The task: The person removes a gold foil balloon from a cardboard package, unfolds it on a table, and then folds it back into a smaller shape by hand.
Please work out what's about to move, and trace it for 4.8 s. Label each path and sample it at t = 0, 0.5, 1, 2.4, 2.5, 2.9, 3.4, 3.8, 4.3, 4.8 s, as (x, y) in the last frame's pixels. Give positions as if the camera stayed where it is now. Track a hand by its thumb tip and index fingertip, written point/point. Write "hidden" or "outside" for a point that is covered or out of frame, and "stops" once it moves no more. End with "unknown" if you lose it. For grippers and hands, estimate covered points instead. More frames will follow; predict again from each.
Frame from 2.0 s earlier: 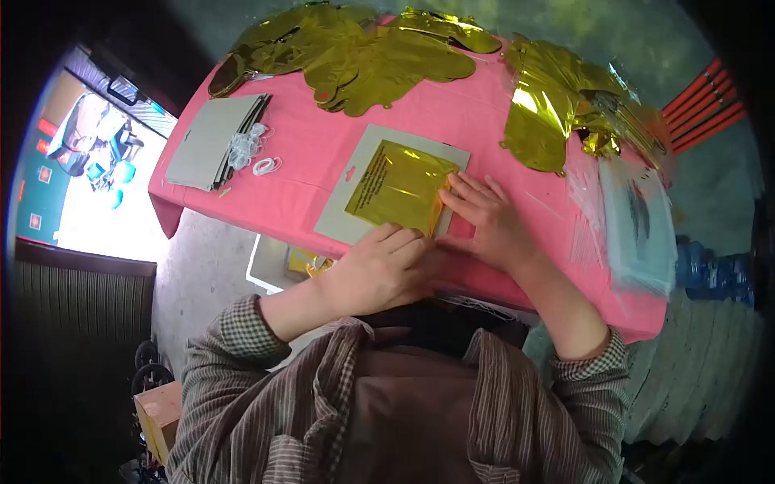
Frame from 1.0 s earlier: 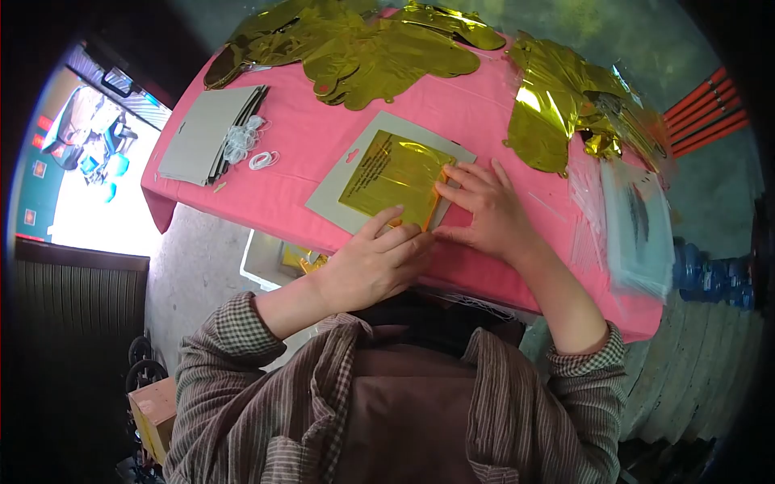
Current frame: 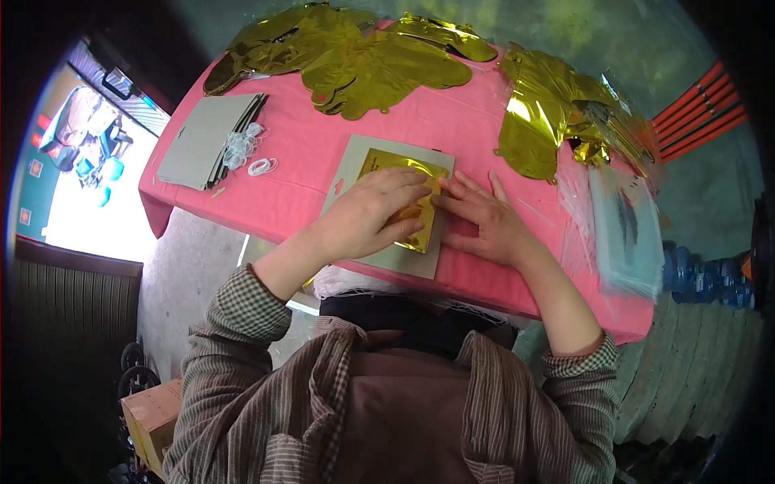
cardboard package with folded gold balloon: (390, 203) (396, 203) (393, 202) (405, 198) stops
thin clear plastic straw: hidden hidden (474, 170) (455, 196) hidden hidden hidden hidden hidden hidden
left hand: (417, 234)/(430, 194) (418, 242)/(425, 204) (413, 242)/(425, 203) (431, 232)/(440, 183) (424, 229)/(431, 184) (292, 196)/(287, 179) (344, 217)/(341, 192) (363, 228)/(360, 198) unknown
right hand: (450, 241)/(438, 198) (504, 217)/(509, 196) (489, 178)/(492, 176) (461, 202)/(466, 176) (462, 209)/(468, 178) (512, 217)/(521, 191) (484, 236)/(489, 206) (460, 246)/(461, 214) (458, 245)/(457, 210) (468, 236)/(466, 214)

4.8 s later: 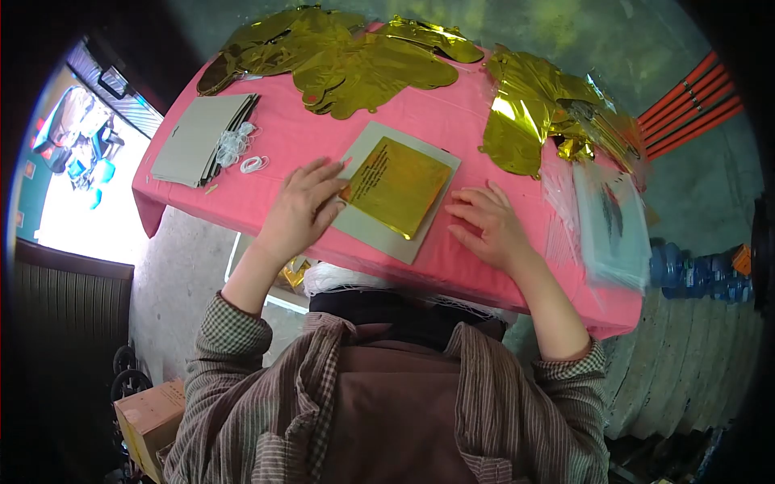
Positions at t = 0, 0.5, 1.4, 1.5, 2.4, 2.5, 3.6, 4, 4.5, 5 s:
cardboard package with folded gold balloon: (390, 189) (380, 185) (366, 176) (367, 174) (378, 175) (373, 175) (385, 166) (380, 166) (382, 166) (399, 159)
left hand: (340, 207)/(343, 183) (417, 277)/(423, 248) (403, 272)/(419, 246) (401, 277)/(420, 246) (410, 274)/(412, 237) (408, 276)/(414, 236) (376, 259)/(387, 219) (373, 245)/(379, 201) (365, 226)/(378, 195) (353, 198)/(373, 183)
right hand: (454, 229)/(452, 208) (440, 225)/(441, 215) (430, 210)/(437, 208) (436, 218)/(435, 204) (428, 213)/(433, 213) (425, 210)/(432, 210) (467, 198)/(468, 187) (440, 215)/(434, 186) (452, 197)/(447, 169) (403, 220)/(403, 210)

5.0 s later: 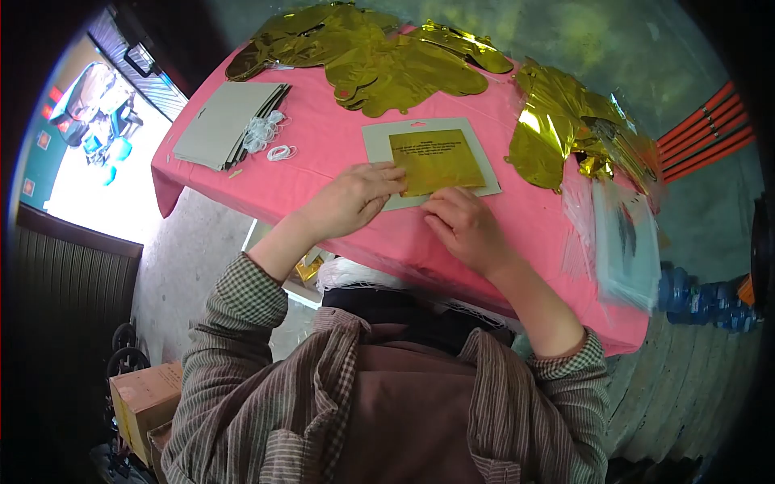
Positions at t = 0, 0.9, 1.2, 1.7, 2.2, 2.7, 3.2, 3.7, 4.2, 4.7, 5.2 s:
cardboard package with folded gold balloon: (430, 161) (433, 154) (433, 162) (433, 162) (433, 162) (435, 165) (429, 180) (424, 182) (421, 181) (418, 179) (418, 175)
left hand: (382, 196)/(402, 183) (471, 224)/(490, 208) (403, 189)/(413, 173) (401, 203)/(410, 177) (402, 210)/(412, 179) (400, 210)/(410, 177) (378, 250)/(395, 217) (374, 232)/(373, 227) (373, 224)/(371, 216) (365, 213)/(370, 199) (393, 244)/(408, 210)
right hand: (430, 221)/(430, 212) (428, 228)/(430, 219) (425, 222)/(426, 212) (422, 227)/(425, 217) (429, 236)/(430, 221) (600, 252)/(602, 252) (515, 249)/(507, 232) (499, 237)/(496, 226) (489, 211)/(492, 212) (485, 211)/(493, 211) (476, 223)/(481, 197)

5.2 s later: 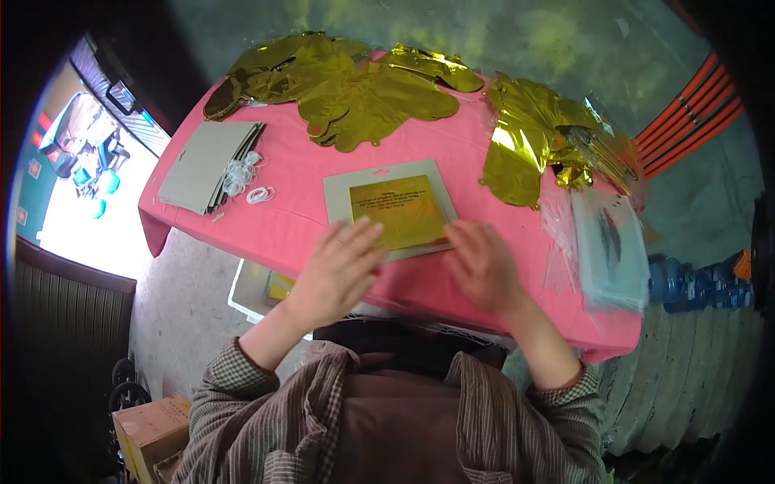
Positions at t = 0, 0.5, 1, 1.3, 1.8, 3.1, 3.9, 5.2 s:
cardboard package with folded gold balloon: (390, 211) (390, 207) (379, 231) (372, 239) (343, 257) (421, 216) (381, 187) (264, 217)
left hand: (371, 280)/(382, 247) (386, 298)/(395, 249) (339, 304)/(341, 273) (346, 328)/(348, 325) (326, 296)/(339, 292) (357, 237)/(360, 223) (335, 239)/(343, 237) (204, 283)/(199, 240)
right hand: (452, 252)/(454, 226) (452, 273)/(465, 229) (443, 310)/(450, 260) (439, 313)/(442, 266) (456, 297)/(445, 277) (458, 251)/(457, 244) (442, 245)/(432, 235) (386, 286)/(367, 287)

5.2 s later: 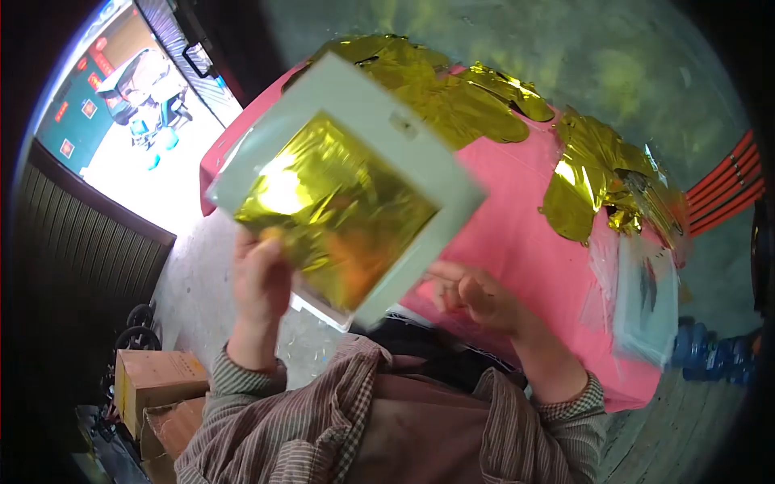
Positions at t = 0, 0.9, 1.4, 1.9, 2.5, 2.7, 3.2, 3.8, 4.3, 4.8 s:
cardboard package with folded gold balloon: (343, 196) (648, 193) (682, 202) (425, 202) (294, 287) (307, 260) (307, 260) hidden hidden hidden
left hand: (266, 244)/(270, 204) (439, 221)/(457, 221) (445, 235)/(458, 231) (421, 273)/(425, 261) (305, 306)/(307, 307) (311, 290)/(313, 295) (321, 280)/(328, 284) (391, 113)/(389, 117) (393, 108)/(390, 113) (371, 75)/(375, 79)
right hand: (443, 285)/(422, 284) (668, 257)/(656, 245) (660, 258)/(659, 235) (492, 262)/(478, 268) (492, 258)/(479, 262) (493, 256)/(481, 260) (468, 223)/(462, 207) (433, 158)/(429, 141) (421, 125)/(414, 107) (404, 137)/(407, 121)

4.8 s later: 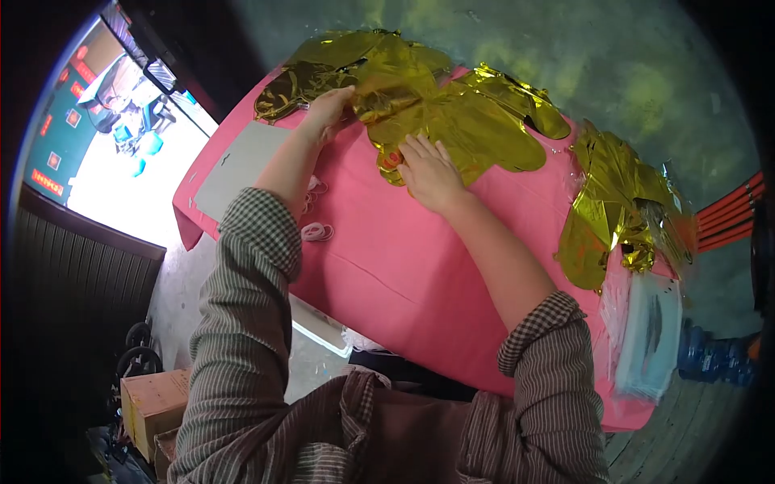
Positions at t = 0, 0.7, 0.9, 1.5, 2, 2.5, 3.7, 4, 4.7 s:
gold foil letter A balloon: (442, 121) (302, 48) (200, 23) (457, 182) (495, 265) (496, 256) (489, 254) (480, 256) (476, 284)
left hand: (359, 88)/(363, 92) (212, 7)/outside unknown
right hand: (401, 167)/(404, 145) (392, 154)/(391, 132) (392, 154)/(390, 133) (516, 225)/(499, 210) (555, 304)/(574, 256) (563, 159)/(562, 140) (589, 194)/(590, 182) (524, 223)/(531, 194) (507, 267)/(522, 226)

